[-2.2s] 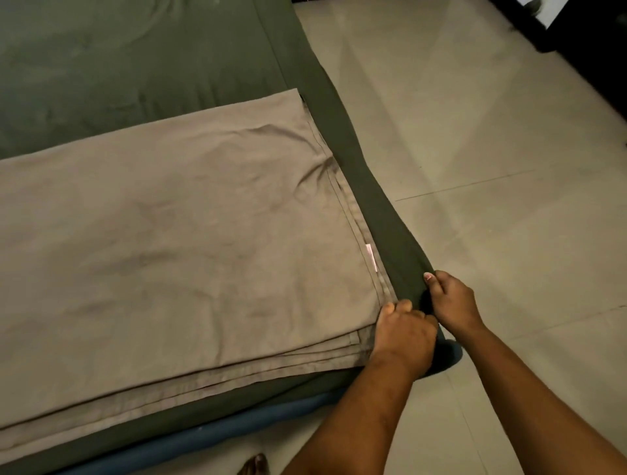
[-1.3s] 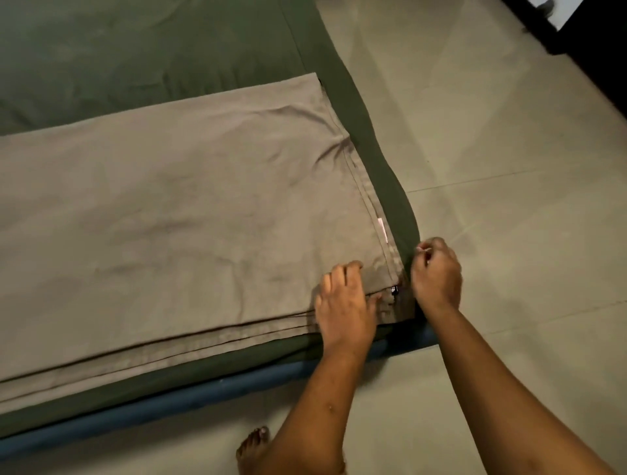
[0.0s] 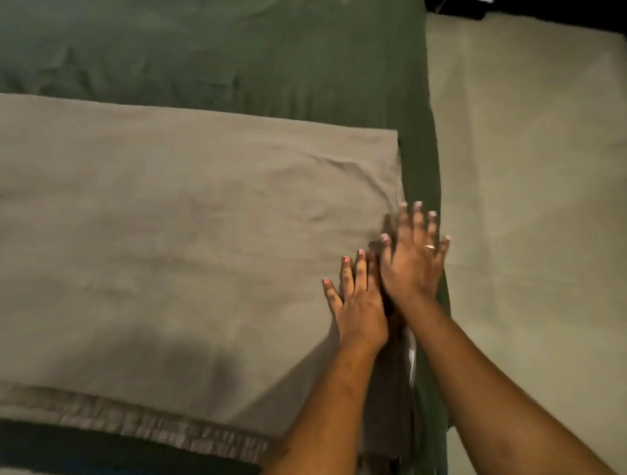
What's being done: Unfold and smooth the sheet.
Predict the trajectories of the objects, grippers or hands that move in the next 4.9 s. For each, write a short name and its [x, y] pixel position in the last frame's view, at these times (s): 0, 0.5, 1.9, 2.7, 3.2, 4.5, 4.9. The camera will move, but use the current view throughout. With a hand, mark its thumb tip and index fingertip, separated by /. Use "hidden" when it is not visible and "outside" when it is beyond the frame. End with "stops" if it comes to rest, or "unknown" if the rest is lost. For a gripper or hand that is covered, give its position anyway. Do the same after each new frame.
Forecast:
folded beige sheet: [191, 264] [163, 242] [204, 243] [194, 248] [194, 254] [32, 231] [36, 232]
left hand: [390, 297]/[371, 245] [409, 275]/[366, 253] [307, 302]/[274, 330] [266, 302]/[237, 329] [192, 309]/[153, 333] [136, 190]/[108, 197] [141, 191]/[112, 198]
right hand: [385, 235]/[403, 206] [343, 201]/[335, 174] [346, 133]/[337, 115] [265, 175]/[252, 152] [241, 159]/[227, 141] [125, 132]/[114, 111] [120, 148]/[102, 131]

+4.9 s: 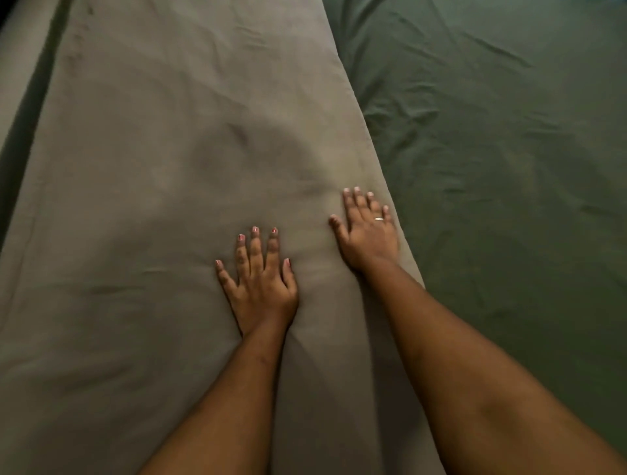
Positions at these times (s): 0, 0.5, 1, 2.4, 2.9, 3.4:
folded beige sheet: [201, 196] [182, 266] [148, 428] outside [123, 284] [149, 146]
left hand: [286, 264]/[271, 235] [305, 360]/[285, 314] outside outside outside [19, 229]/[48, 211]
right hand: [334, 216]/[348, 189] [410, 335]/[445, 313] outside outside [21, 349]/[98, 317] [41, 200]/[125, 191]

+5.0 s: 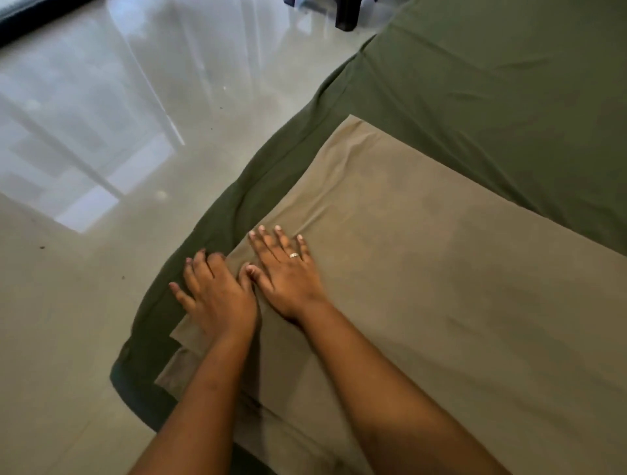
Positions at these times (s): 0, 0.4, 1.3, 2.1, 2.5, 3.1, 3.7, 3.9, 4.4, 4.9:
folded beige sheet: [441, 313] [398, 271] [389, 255] [387, 275] [423, 296] [473, 320] [468, 372] [479, 368] [447, 347] [426, 340]
green bed sheet: [509, 98] [509, 98] [448, 35] [423, 51] [490, 65] outside stops
left hand: [243, 269]/[222, 262] [226, 263]/[209, 286] [163, 214]/[160, 231] [151, 246]/[156, 258] [169, 245]/[162, 258] [359, 200]/[360, 174] [577, 300]/[567, 256] [578, 306]/[570, 258] [490, 266]/[484, 237] [254, 272]/[251, 238]
right hand: [251, 264]/[254, 229] [267, 180]/[305, 161] [204, 161]/[211, 177] [206, 200]/[221, 180] [252, 175]/[269, 151] [359, 159]/[370, 146] [605, 289]/[626, 276] outside [541, 281]/[572, 271] [274, 268]/[304, 240]

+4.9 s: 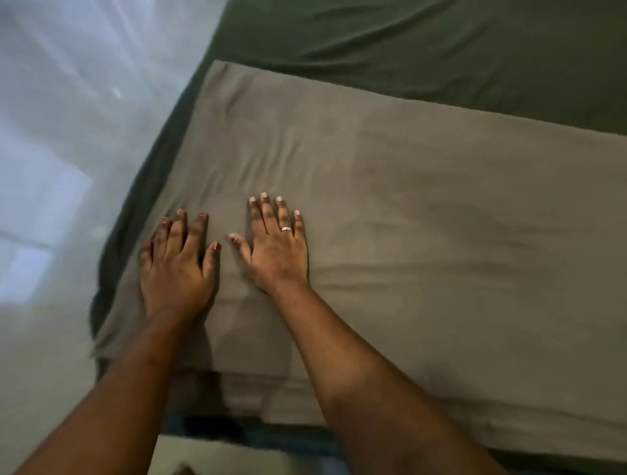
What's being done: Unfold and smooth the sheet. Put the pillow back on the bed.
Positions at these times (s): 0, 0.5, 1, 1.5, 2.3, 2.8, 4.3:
folded beige sheet: [402, 255] [493, 255] stops
green bed sheet: [451, 49] [451, 49] [451, 49] [451, 49] [451, 49] [451, 49] [420, 33]
left hand: [215, 245]/[199, 215] outside outside unknown
right hand: [234, 235]/[255, 198] outside outside unknown

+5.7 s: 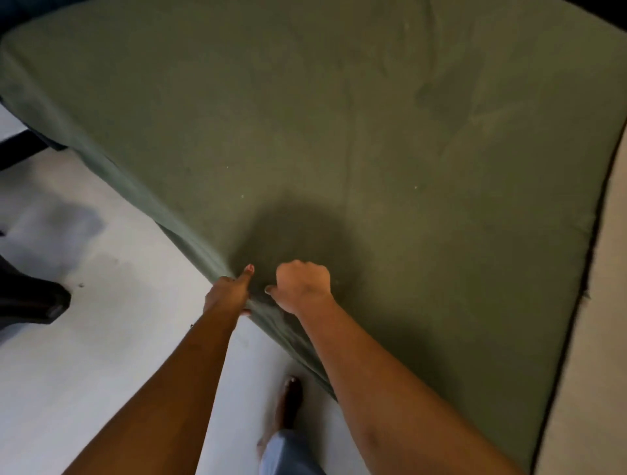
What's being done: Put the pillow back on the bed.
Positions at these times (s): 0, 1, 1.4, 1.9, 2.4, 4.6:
green bed sheet: [372, 166] [322, 112] [284, 100] [269, 90] [240, 72] outside
left hand: [250, 263]/[244, 285] [138, 161]/[138, 189] [95, 183]/[100, 193] [79, 114]/[81, 134] [51, 111]/[54, 122] outside
right hand: [267, 283]/[282, 279] [148, 174]/[163, 179] [131, 184]/[136, 192] [68, 111]/[80, 120] [50, 111]/[62, 119] outside

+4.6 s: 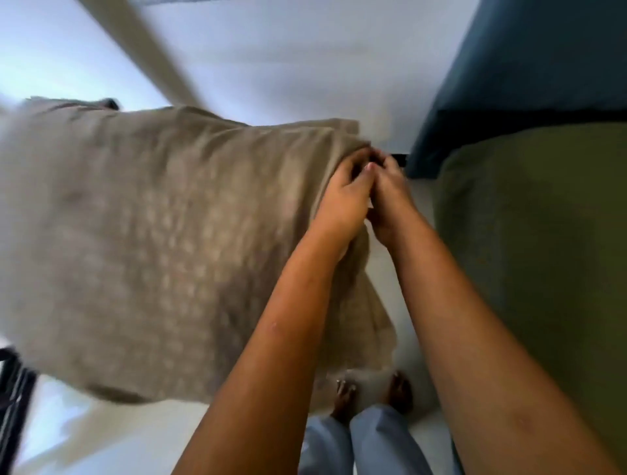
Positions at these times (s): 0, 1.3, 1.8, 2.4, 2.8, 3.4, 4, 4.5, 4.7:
beige pillow: [181, 250] [161, 249] [437, 115] hidden hidden hidden outside outside outside
left hand: [379, 165]/[379, 150] outside unknown
right hand: [367, 173]/[367, 163] [329, 161]/[337, 173] unknown

